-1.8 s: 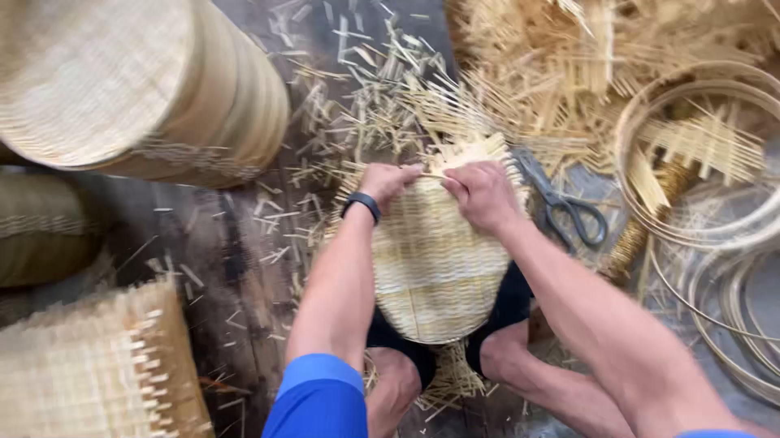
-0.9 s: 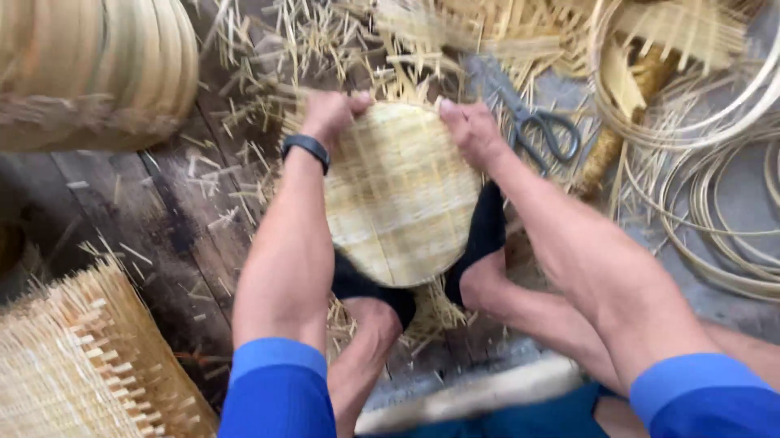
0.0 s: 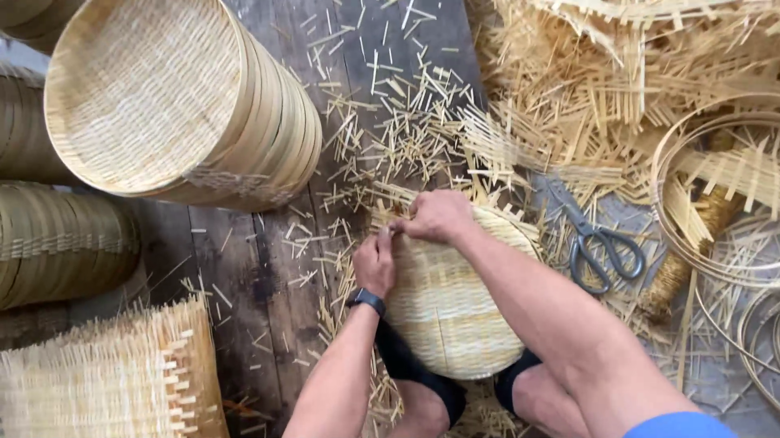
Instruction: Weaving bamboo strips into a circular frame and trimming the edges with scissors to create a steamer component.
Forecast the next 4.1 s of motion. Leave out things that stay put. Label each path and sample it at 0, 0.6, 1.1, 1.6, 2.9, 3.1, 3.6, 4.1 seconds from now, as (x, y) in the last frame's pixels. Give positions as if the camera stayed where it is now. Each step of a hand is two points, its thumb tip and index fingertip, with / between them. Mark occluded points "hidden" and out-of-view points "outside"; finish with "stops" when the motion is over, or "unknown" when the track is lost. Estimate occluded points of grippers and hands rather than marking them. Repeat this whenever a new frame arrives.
round woven bamboo tray: (457, 294) (456, 280) (449, 250) (441, 275) (436, 289) (441, 281) stops
gray metal scissors: (587, 234) (587, 234) (587, 234) (587, 234) (563, 236) (586, 284) (540, 263) (538, 237)
left hand: (380, 228)/(385, 244) (371, 229)/(378, 235) (370, 270)/(355, 264) (344, 267)/(354, 284) (470, 290)/(396, 253) (478, 297)/(409, 249) (480, 287)/(407, 251) (477, 303)/(418, 247)
right hand: (385, 230)/(421, 232) (482, 236)/(489, 211) (668, 323)/(666, 298) (514, 255)/(531, 250) (574, 281)/(579, 269) (570, 311)/(592, 296) (544, 275)/(568, 267) (555, 249)/(572, 247)

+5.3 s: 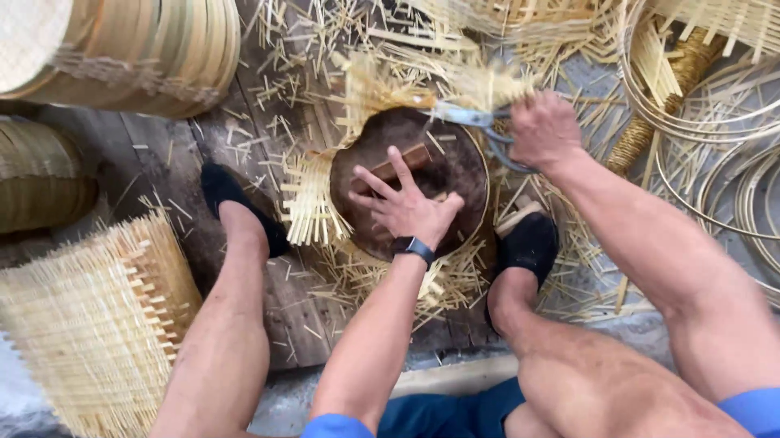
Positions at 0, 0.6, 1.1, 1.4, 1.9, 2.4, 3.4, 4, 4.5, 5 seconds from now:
round woven bamboo tray: (408, 186) (409, 188) (407, 191) (405, 187) (406, 193) (404, 189) (398, 190) (396, 190) stops
dark round wooden mold: (408, 185) (409, 186) (407, 189) (405, 186) (406, 192) (403, 188) (398, 189) (396, 188) stops
gray metal scissors: (485, 120) (507, 121) (502, 123) (488, 121) (498, 126) (498, 123) (500, 127) (468, 121) (458, 121) (478, 109)
woven bamboo offcut strip: (469, 85) (469, 85) (469, 85) (469, 85) (469, 85) (469, 85) (484, 112) (458, 109) (438, 102) (499, 113)
left hand: (455, 199)/(388, 146) (443, 223)/(412, 148) (452, 174)/(366, 153) (454, 188)/(384, 150) (445, 223)/(405, 156) (433, 228)/(418, 159) (420, 228)/(438, 187) (416, 233)/(441, 198) (438, 164)/(364, 175) (446, 186)/(375, 160)
right hand: (522, 127)/(538, 124) (540, 120)/(552, 122) (524, 130)/(550, 128) (509, 132)/(545, 132) (526, 126)/(541, 127) (518, 133)/(539, 127) (544, 136)/(550, 121) (508, 134)/(525, 112) (490, 144)/(508, 105) (539, 132)/(545, 113)

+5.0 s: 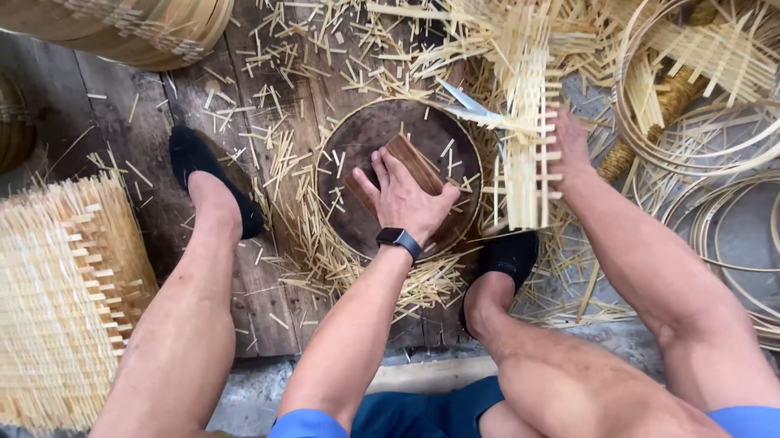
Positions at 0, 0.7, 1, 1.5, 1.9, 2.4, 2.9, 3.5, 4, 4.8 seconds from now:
round woven bamboo tray: (399, 180) (396, 180) (405, 182) (415, 198) (413, 196) (410, 195) (406, 198) (419, 185) (422, 184) (417, 169)
dark round wooden mold: (399, 179) (396, 179) (405, 182) (417, 199) (415, 196) (410, 195) (406, 198) (419, 185) (423, 185) (419, 170)
gray metal scissors: (481, 114) (485, 120) (661, 36) (573, 150) stops
woven bamboo offcut strip: (526, 122) (515, 115) hidden hidden hidden hidden outside stops
left hand: (451, 188)/(380, 151) (449, 204)/(386, 149) (410, 141)/(390, 125) (448, 118)/(434, 112) (461, 119)/(446, 115) (345, 160)/(338, 155) (335, 196)/(331, 197) (402, 250)/(395, 249) (423, 250)/(419, 248) (361, 207)/(346, 208)
right hand: (538, 145)/(546, 129) (530, 143)/(545, 138) (657, 17)/(652, 31) (498, 179)/(506, 168) (494, 178)/(497, 183) (483, 204)/(487, 204) (482, 206)/(488, 205) (498, 210)/(503, 209) (500, 210)/(507, 217) (402, 202)/(433, 158)

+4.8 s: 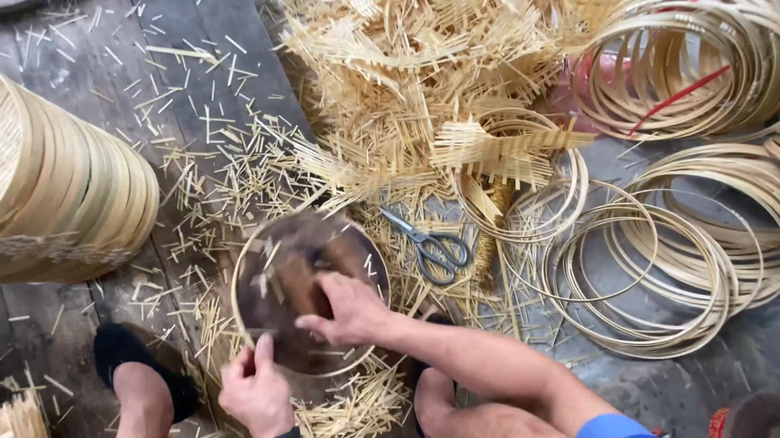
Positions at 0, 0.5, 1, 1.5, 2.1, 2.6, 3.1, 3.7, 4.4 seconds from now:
round woven bamboo tray: (310, 292) (321, 241) (308, 269) (263, 285) (286, 268) (277, 219) outside outside outside
dark round wooden mold: (312, 292) (335, 261) (384, 305) (359, 266) (308, 276) (255, 286) stops
left hand: (272, 342)/(259, 350) (279, 278)/(268, 257) (262, 285)/(259, 268) (144, 287)/(164, 293) (378, 269)/(351, 246) (244, 316)/(252, 300) outside outside outside
right hand: (299, 321)/(316, 278) (318, 289)/(329, 257) (416, 314)/(399, 280) (385, 331)/(370, 309) (386, 325)/(384, 321) (386, 318)/(379, 314) (387, 317)/(380, 314) (388, 313)/(381, 310) (380, 309)/(374, 306)

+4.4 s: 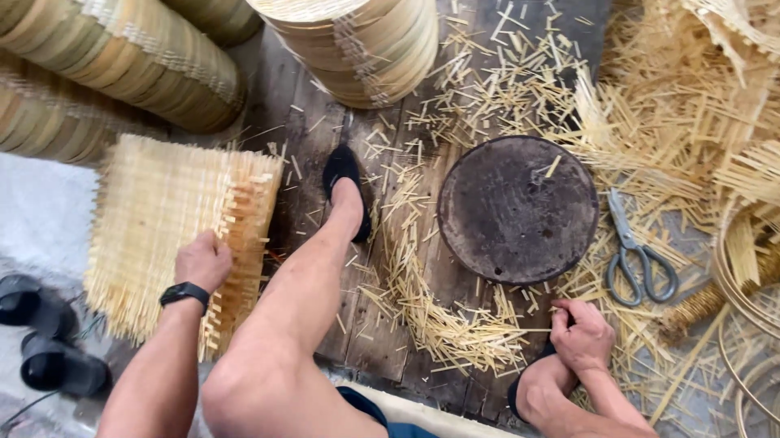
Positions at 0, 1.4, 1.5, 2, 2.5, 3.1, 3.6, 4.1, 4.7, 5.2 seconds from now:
woven bamboo offcut strip: (753, 180) (753, 180) (753, 180) (753, 180) (753, 180) (753, 180) outside hidden hidden hidden
square woven bamboo mat: (173, 237) (68, 180) (161, 188) (531, 220) (510, 222) (520, 223) (527, 230) (528, 233) (522, 232) (522, 232)
bamboo hoop: hidden hidden hidden hidden hidden outside outside outside (579, 222) (549, 223)
left hand: (226, 247)/(212, 248) (152, 245)/(158, 248) (212, 237)/(217, 233) (492, 317)/(500, 295) (439, 218)/(433, 211) (497, 243)/(482, 201) (497, 233)/(482, 198) (507, 230)/(493, 203) (463, 174)/(483, 184) (435, 191)/(448, 210)
right hand: (562, 310)/(557, 303) (560, 311)/(554, 305) (557, 309)/(551, 302) (627, 257)/(603, 253) (586, 268)/(589, 261) (750, 342)/(746, 340) outside outside (767, 251)/(778, 235) (673, 236)/(668, 213)

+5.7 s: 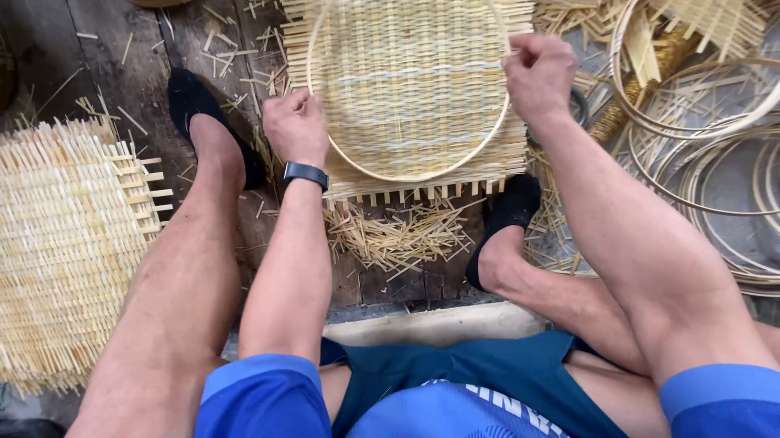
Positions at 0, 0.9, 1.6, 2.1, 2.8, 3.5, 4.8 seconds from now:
square woven bamboo mat: (408, 85) (408, 85) (408, 85) (438, 66) (451, 69) (448, 107) (444, 111)
bamboo hoop: (408, 79) (422, 91) (424, 96) (446, 89) (455, 99) (444, 111) (442, 110)
left hand: (314, 94)/(306, 91) (336, 96)/(322, 95) (339, 100)/(333, 102) (399, 32)/(382, 4) outside outside/(429, 12) outside/(446, 20)
right hand: (509, 59)/(507, 45) (522, 69)/(523, 69) (529, 83)/(533, 76) (427, 167)/(440, 95) (414, 174)/(422, 119) outside (502, 10)/(499, 6)

